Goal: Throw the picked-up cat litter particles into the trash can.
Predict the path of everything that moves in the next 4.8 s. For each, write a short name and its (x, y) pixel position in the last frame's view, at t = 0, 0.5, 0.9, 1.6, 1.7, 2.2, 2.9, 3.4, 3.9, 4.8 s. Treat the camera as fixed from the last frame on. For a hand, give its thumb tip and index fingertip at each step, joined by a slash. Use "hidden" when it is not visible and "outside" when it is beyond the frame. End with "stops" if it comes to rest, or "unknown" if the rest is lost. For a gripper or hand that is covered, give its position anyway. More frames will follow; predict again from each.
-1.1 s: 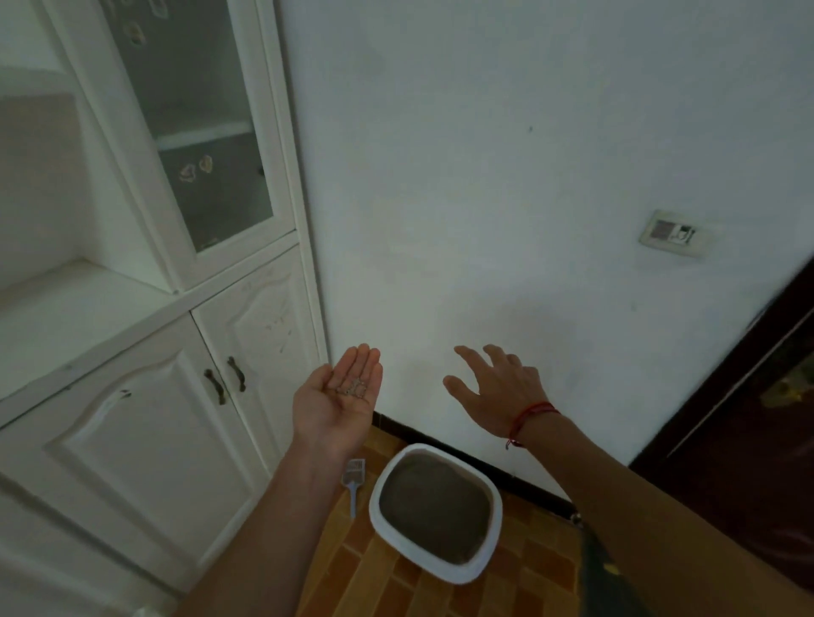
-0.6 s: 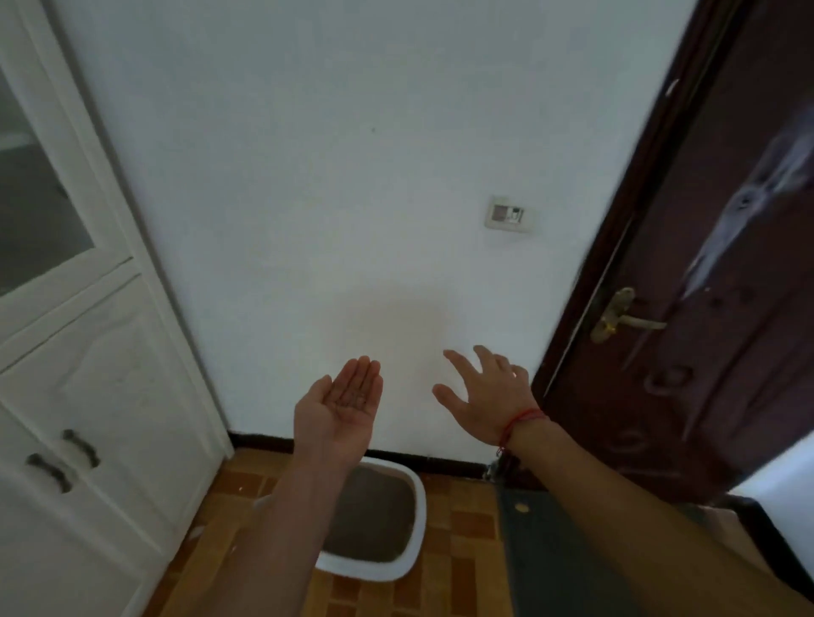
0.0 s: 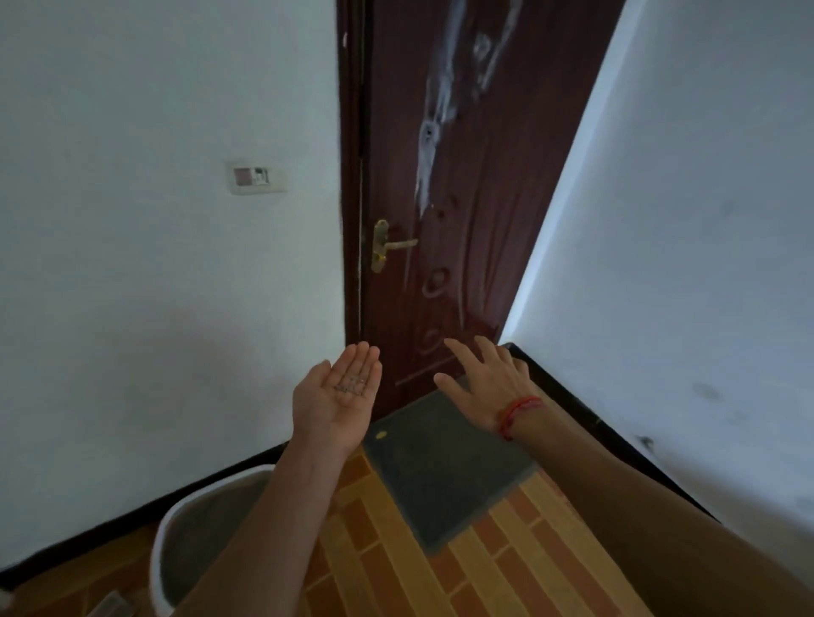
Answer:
small pile of gray cat litter particles: (351, 384) (596, 419) (735, 490) outside outside outside outside outside outside outside
left hand: (334, 366)/(360, 351) (583, 390)/(615, 386) (733, 455)/(772, 465) outside outside outside outside outside outside (806, 604)/outside
right hand: (439, 373)/(450, 336) (702, 455)/(714, 420) outside outside outside outside outside outside outside outside

